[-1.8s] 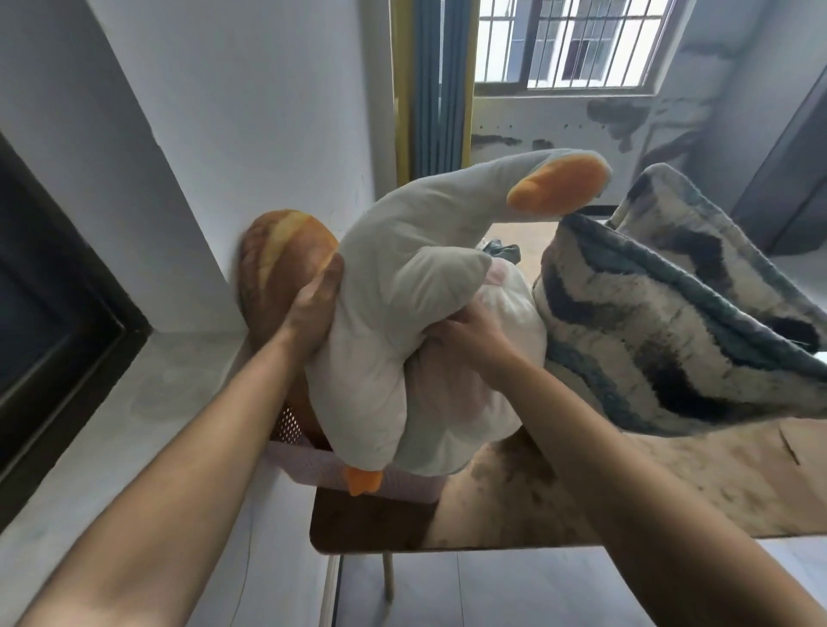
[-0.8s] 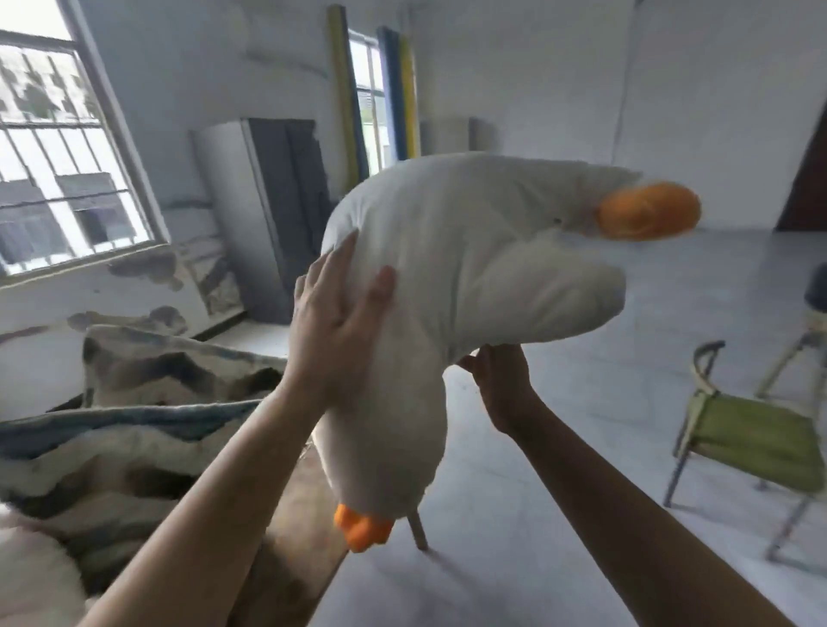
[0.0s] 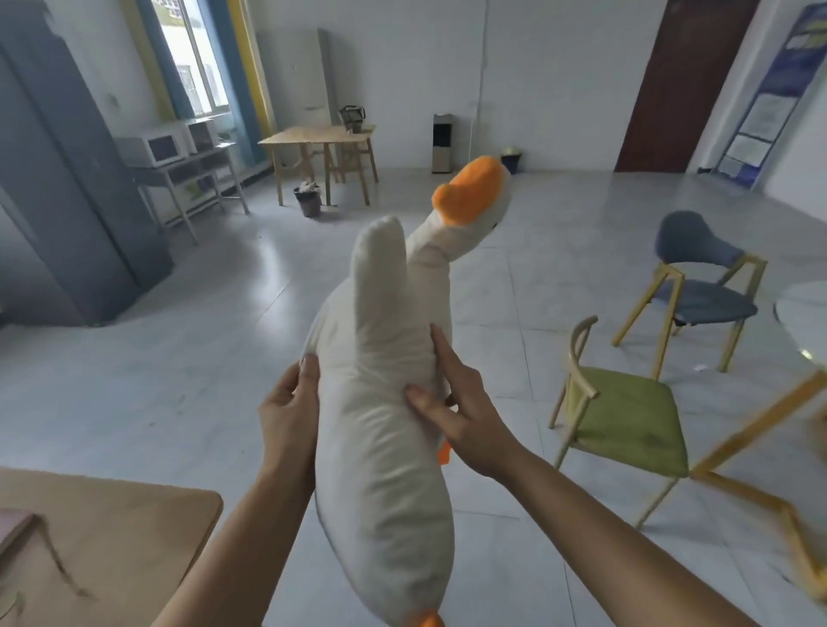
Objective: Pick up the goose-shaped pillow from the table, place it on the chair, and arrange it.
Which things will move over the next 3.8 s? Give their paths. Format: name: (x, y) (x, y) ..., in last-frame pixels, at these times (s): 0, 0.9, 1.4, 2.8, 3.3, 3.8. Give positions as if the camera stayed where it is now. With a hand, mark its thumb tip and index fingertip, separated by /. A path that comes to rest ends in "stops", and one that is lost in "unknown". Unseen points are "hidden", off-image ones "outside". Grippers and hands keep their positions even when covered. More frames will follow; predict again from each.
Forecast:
white goose-shaped plush pillow: (382, 381) (523, 189) (570, 180) (726, 209) (701, 259) (693, 258)
left hand: (315, 356)/(339, 372) (516, 165)/(518, 173) (567, 174)/(567, 176) (708, 209)/(703, 211) (686, 261)/(670, 257) (668, 252)/(670, 251)
right hand: (403, 380)/(430, 315) (531, 191)/(543, 175) (577, 183)/(590, 172) (723, 211)/(750, 216) (696, 268)/(712, 274) (690, 267)/(699, 278)

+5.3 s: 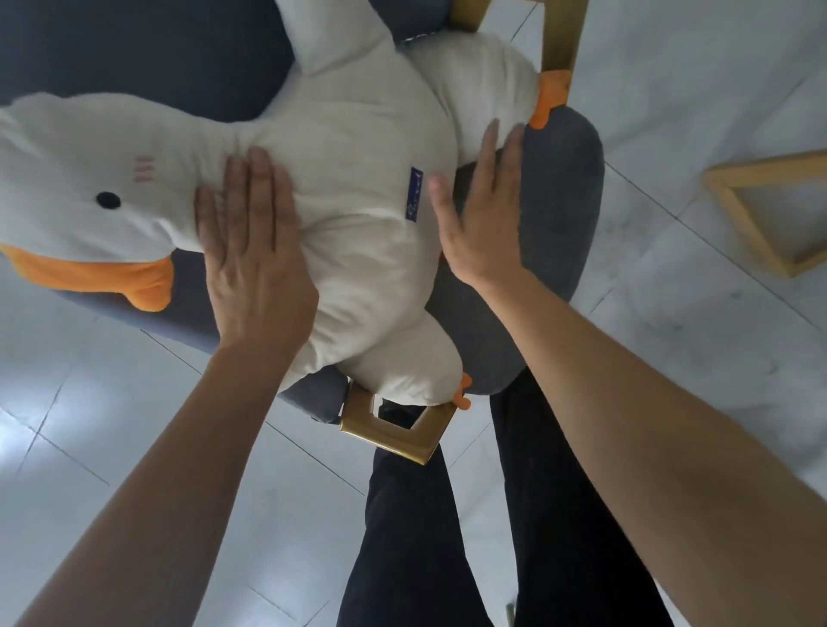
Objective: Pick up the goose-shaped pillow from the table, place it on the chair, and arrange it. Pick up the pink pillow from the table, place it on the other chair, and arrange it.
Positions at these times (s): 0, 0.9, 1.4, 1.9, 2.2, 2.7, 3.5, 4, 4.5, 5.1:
white goose-shaped plush pillow: (336, 207) (321, 200) (324, 209) (328, 198) (328, 191) (334, 205) (340, 164) stops
left hand: (261, 226)/(253, 155) (375, 167)/(352, 96) (374, 172)/(361, 104) (351, 337)/(371, 282) (335, 351)/(341, 290) (323, 386)/(318, 335) unknown
right hand: (432, 173)/(497, 126) (515, 115)/(563, 141) (427, 190)/(495, 180) (389, 378)/(432, 320) (385, 363)/(452, 309) (421, 390)/(450, 358) outside outside outside outside

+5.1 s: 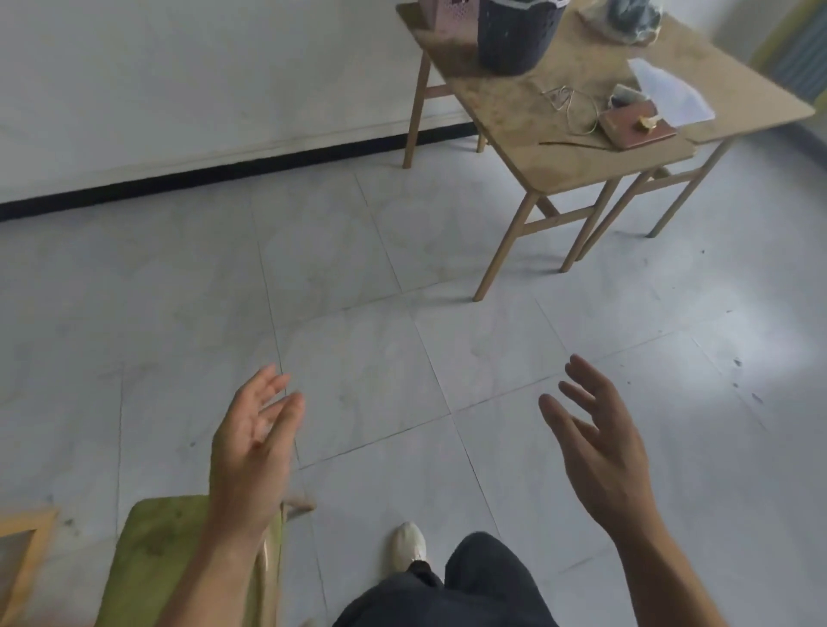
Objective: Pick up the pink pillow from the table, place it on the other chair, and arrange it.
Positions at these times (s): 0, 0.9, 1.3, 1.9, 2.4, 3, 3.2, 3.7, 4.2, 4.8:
pink and white striped pillow: outside outside outside outside outside outside outside outside (204, 45) (31, 383)
left hand: (295, 396)/(277, 363) (299, 37)/(285, 25) outside outside outside outside outside outside outside/(258, 10) (37, 323)/(2, 340)
right hand: (548, 402)/(568, 359) (433, 36)/(446, 25) outside outside outside outside outside outside outside outside

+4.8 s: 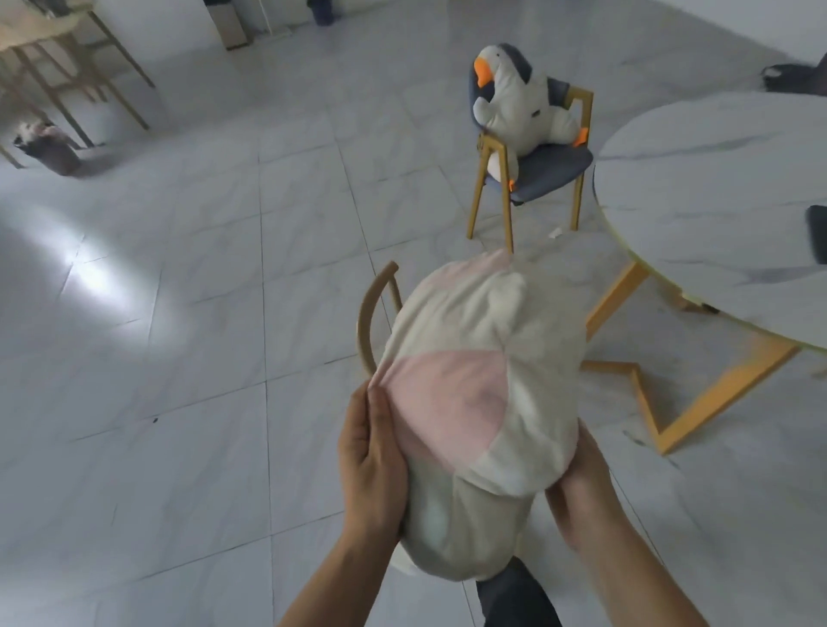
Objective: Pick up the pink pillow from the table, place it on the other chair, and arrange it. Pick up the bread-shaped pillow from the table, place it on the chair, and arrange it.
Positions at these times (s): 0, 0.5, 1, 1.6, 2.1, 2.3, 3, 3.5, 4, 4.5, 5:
pink and white striped pillow: (472, 401) (439, 315) (425, 353) (416, 338) (414, 341) (410, 344) (409, 346) (410, 340) (413, 349) stops
left hand: (376, 387)/(407, 372) (393, 292)/(408, 301) (407, 333)/(393, 342) (410, 325)/(405, 305) (402, 328)/(409, 314) (434, 360)/(432, 333) (431, 317)/(429, 304) (417, 352)/(412, 342) (299, 314)/(287, 304) (218, 533)/(163, 536) unknown
right hand: (540, 410)/(520, 401) (466, 298)/(471, 296) (457, 348)/(475, 350) (449, 336)/(441, 330) (450, 337)/(444, 334) (455, 307)/(458, 304) (436, 351)/(449, 353) (434, 379)/(444, 384) (451, 299)/(459, 287) (419, 329)/(405, 301) outside

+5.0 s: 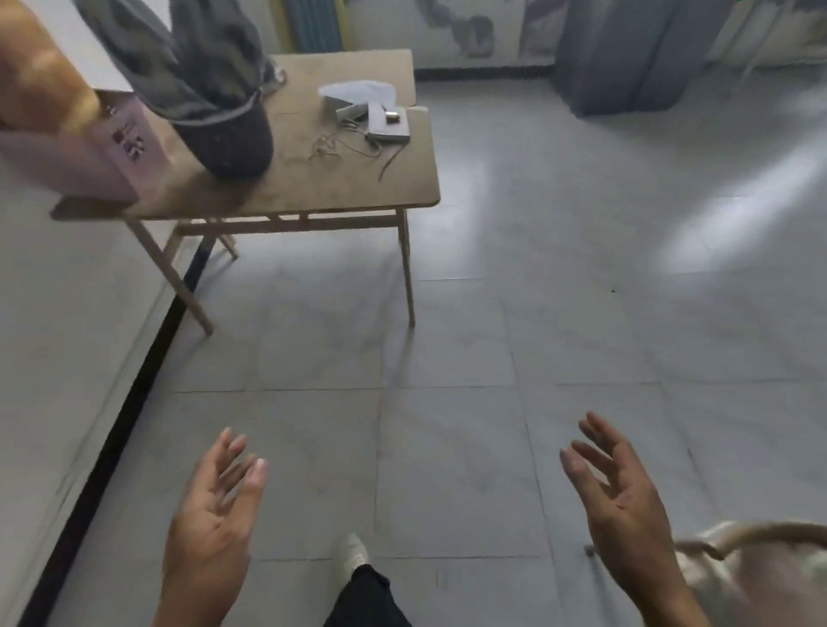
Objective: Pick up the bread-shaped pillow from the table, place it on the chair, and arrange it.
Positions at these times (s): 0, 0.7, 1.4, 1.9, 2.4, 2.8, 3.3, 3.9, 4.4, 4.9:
bread-shaped pillow: (32, 71) (32, 71) (32, 71) (32, 71) outside outside outside outside hidden hidden
left hand: (258, 468)/(238, 428) outside outside outside outside outside outside outside unknown
right hand: (567, 459)/(581, 413) (164, 259)/(194, 236) (61, 115)/(76, 99) (37, 78)/(68, 73) (15, 54)/(48, 55) outside outside outside unknown

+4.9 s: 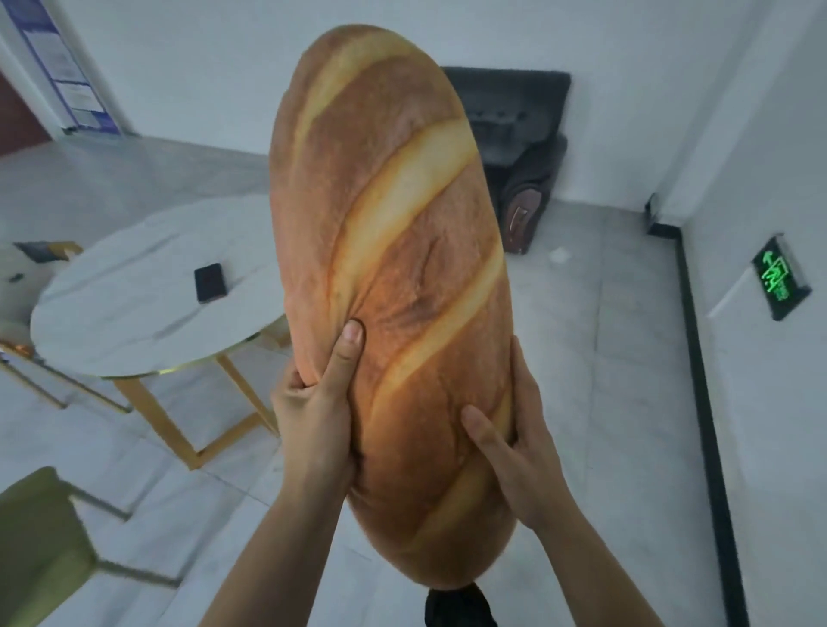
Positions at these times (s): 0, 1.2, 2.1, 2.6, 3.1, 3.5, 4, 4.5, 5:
bread-shaped pillow: (394, 304) (410, 217) (414, 251) stops
left hand: (360, 328)/(352, 329) (399, 193)/(394, 205) (408, 232)/(401, 253) (430, 242)/(398, 261) (435, 253)/(401, 272) (434, 255)/(402, 272) (431, 256)/(413, 276) (418, 265)/(407, 276) (419, 263)/(420, 275)
right hand: (467, 413)/(521, 333) (427, 202)/(430, 208) (434, 232)/(434, 242) (429, 223)/(426, 218) (390, 253)/(382, 242) (383, 244)/(381, 236) (404, 247)/(395, 243) (406, 243)/(399, 235) (415, 244)/(408, 237)

